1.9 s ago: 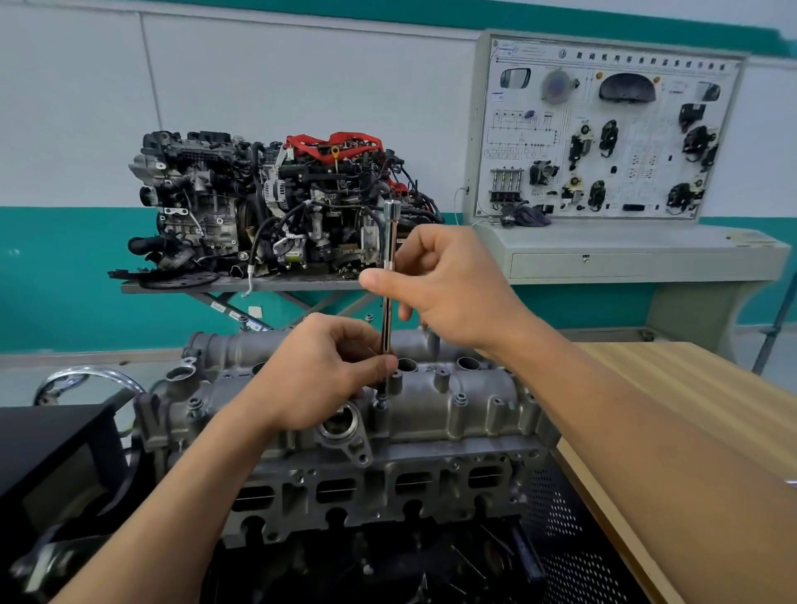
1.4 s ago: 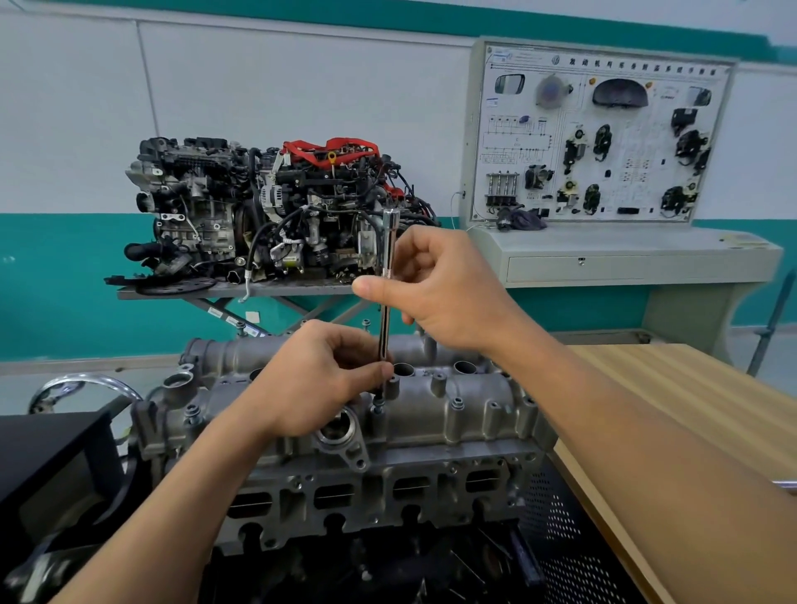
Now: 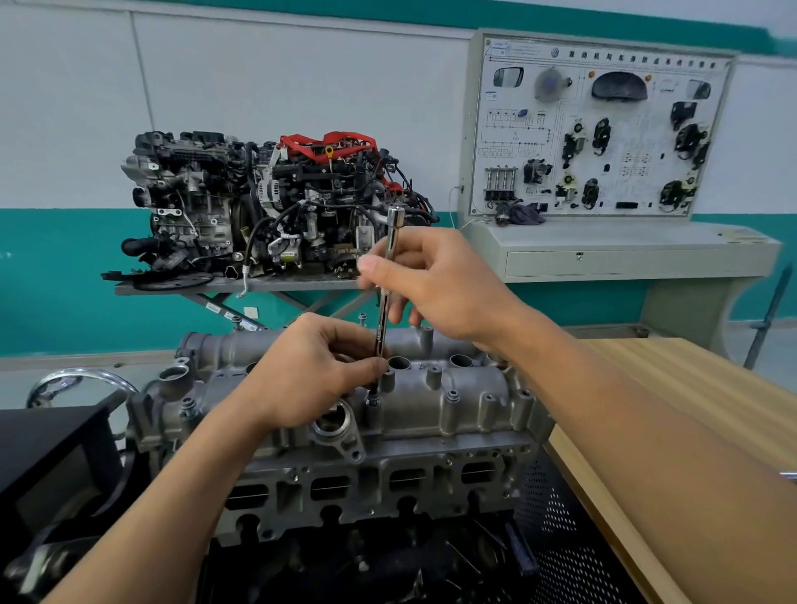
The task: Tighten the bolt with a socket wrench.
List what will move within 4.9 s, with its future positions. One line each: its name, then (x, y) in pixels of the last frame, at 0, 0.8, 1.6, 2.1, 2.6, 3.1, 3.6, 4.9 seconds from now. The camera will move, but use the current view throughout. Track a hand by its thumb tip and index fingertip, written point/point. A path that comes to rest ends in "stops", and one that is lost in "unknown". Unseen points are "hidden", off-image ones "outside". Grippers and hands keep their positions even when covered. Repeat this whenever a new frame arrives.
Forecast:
chrome socket extension bar: (384, 300) (379, 303) (378, 304) (377, 304) (373, 304) (374, 303) (376, 304) (274, 290)
left hand: (384, 365)/(394, 362) (388, 363)/(394, 360) (390, 356)/(392, 363) (387, 356)/(391, 361) (383, 356)/(391, 356) (382, 362)/(392, 359) (387, 364)/(392, 356) (286, 348)/(293, 329)
right hand: (361, 262)/(372, 276) (358, 264)/(385, 270) (354, 258)/(392, 271) (355, 262)/(370, 274) (370, 260)/(364, 266) (371, 270)/(355, 269) (371, 272)/(370, 302) (267, 248)/(257, 271)

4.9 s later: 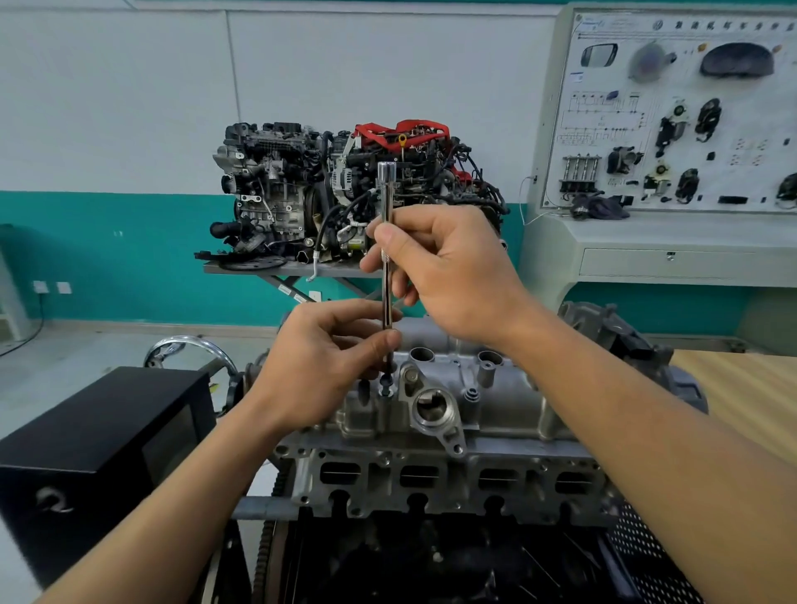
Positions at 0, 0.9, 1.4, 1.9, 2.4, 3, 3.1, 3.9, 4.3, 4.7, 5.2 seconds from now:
chrome socket extension bar: (387, 274) (390, 278) (393, 278) (387, 280) (392, 281) (399, 283) stops
left hand: (395, 333)/(400, 315) (398, 346)/(404, 335) (396, 343)/(403, 334) (398, 344)/(402, 342) (398, 344)/(403, 343) (403, 347)/(406, 343) (404, 350)/(407, 344) (403, 350)/(413, 345) (404, 351)/(413, 344) (403, 356)/(416, 346) (396, 356)/(410, 346)
right hand: (386, 231)/(372, 254) (380, 233)/(375, 249) (379, 236)/(378, 244) (372, 247)/(375, 257) (379, 243)/(384, 257) (377, 243)/(411, 257) (367, 250)/(405, 257) (376, 254)/(401, 277) (395, 254)/(385, 263) (389, 249)/(383, 262) (384, 259)/(402, 282)

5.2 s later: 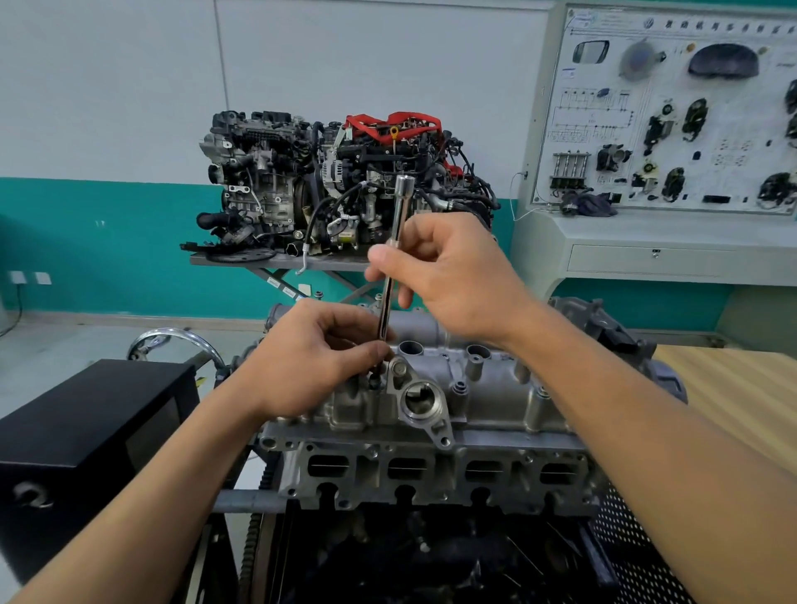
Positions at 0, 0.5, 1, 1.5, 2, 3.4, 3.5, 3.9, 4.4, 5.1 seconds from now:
chrome socket extension bar: (390, 278) (381, 278) (374, 277) (388, 283) (376, 282) (379, 279) (380, 259) (312, 267) (286, 270) (279, 265)
left hand: (385, 349)/(399, 339) (384, 348)/(395, 343) (382, 347)/(392, 342) (393, 318)/(384, 321) (400, 311)/(384, 311) (386, 354)/(393, 329) (385, 349)/(396, 314) (310, 348)/(320, 320) (281, 346)/(295, 321) (280, 339)/(299, 329)
right hand: (373, 251)/(391, 274) (379, 243)/(373, 250) (376, 239)/(369, 251) (365, 241)/(391, 265) (352, 243)/(395, 260) (370, 231)/(366, 254) (367, 209)/(362, 234) (300, 224)/(295, 252) (274, 221)/(272, 253) (265, 212)/(254, 229)

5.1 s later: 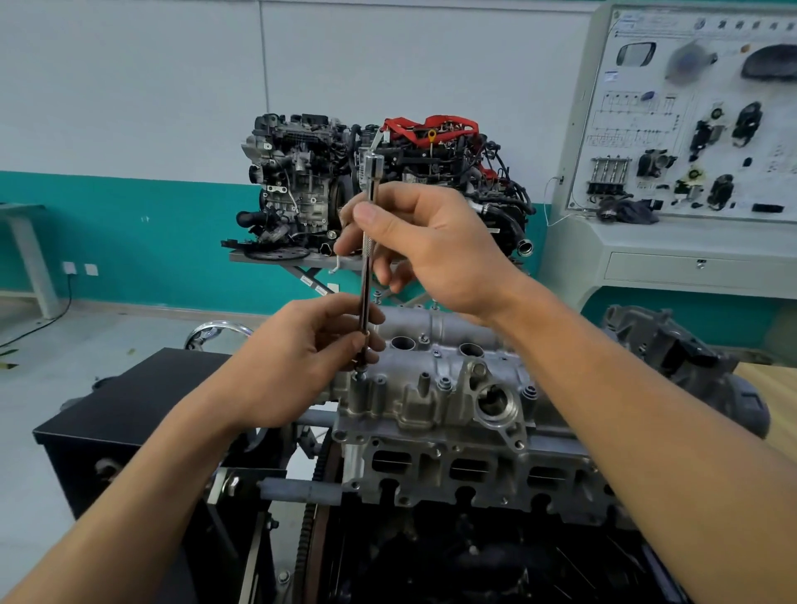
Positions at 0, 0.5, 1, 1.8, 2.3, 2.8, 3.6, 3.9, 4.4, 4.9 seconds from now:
left hand: (359, 336)/(379, 327) (351, 357)/(374, 335) (365, 339)/(375, 330) (383, 293)/(365, 290) (401, 300)/(387, 284) (374, 289)/(388, 293) (364, 292)/(382, 300) (383, 294)/(365, 303) (387, 305)/(371, 308) (394, 309)/(375, 298)
right hand: (361, 213)/(350, 229) (363, 204)/(352, 218) (362, 216)/(349, 227) (336, 223)/(374, 234) (348, 231)/(362, 243) (355, 220)/(361, 240) (354, 242)/(351, 229) (335, 244)/(372, 244) (335, 238)/(370, 250) (340, 247)/(388, 259)

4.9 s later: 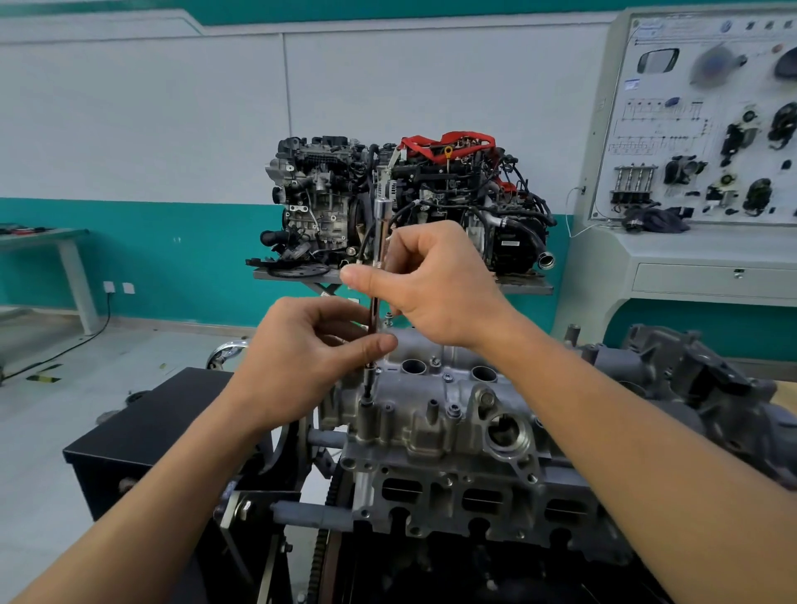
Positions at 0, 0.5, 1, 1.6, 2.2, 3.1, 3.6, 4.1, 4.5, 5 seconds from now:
chrome socket extension bar: (375, 299) (371, 299) (373, 301) (372, 300) (360, 300) (401, 222) (388, 245) (391, 250) (390, 250) (384, 251)
left hand: (400, 337)/(383, 324) (400, 339)/(396, 331) (387, 326)/(398, 328) (407, 329)/(397, 330) (378, 341)/(384, 342) (406, 259)/(414, 262) (395, 272)/(404, 274) (397, 281)/(406, 282) (394, 281)/(386, 290) (385, 275)/(397, 284)
right hand: (346, 275)/(394, 287) (360, 270)/(373, 278) (365, 267)/(365, 281) (368, 266)/(366, 284) (351, 265)/(350, 284) (400, 211)/(395, 227) (384, 227)/(384, 243) (389, 241)/(387, 254) (375, 240)/(390, 248) (387, 230)/(375, 234)

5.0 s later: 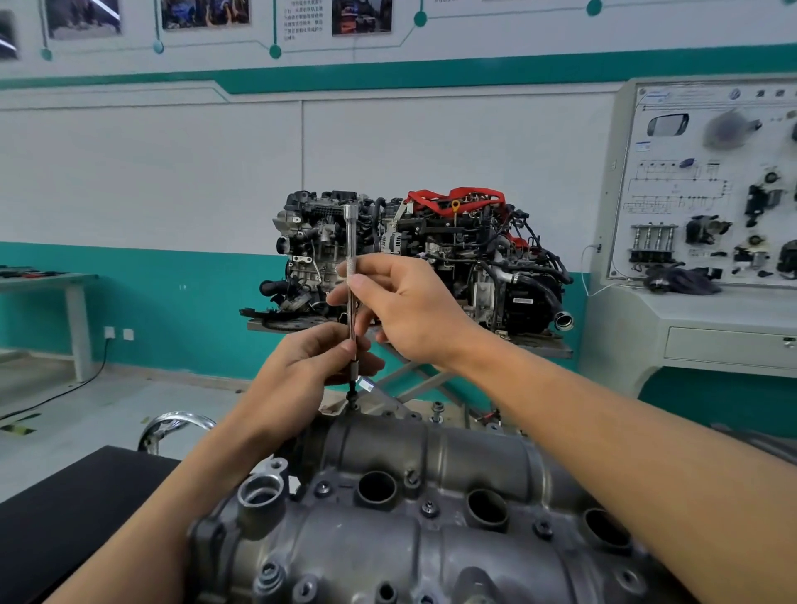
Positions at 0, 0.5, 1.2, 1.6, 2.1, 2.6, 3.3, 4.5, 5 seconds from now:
left hand: (353, 337)/(369, 350) (357, 337)/(374, 342) (352, 334)/(373, 352) (359, 341)/(367, 348) (371, 348)/(367, 351) (368, 344)/(371, 345) (361, 343)/(372, 352) (365, 352)/(380, 357) (366, 350)/(371, 360)
right hand: (354, 277)/(338, 282) (349, 270)/(340, 278) (362, 261)/(344, 268) (354, 263)/(350, 270) (352, 265)/(370, 270) (353, 268)/(361, 275) (363, 258)/(351, 262) (353, 271)/(345, 279) (349, 269)/(351, 288)

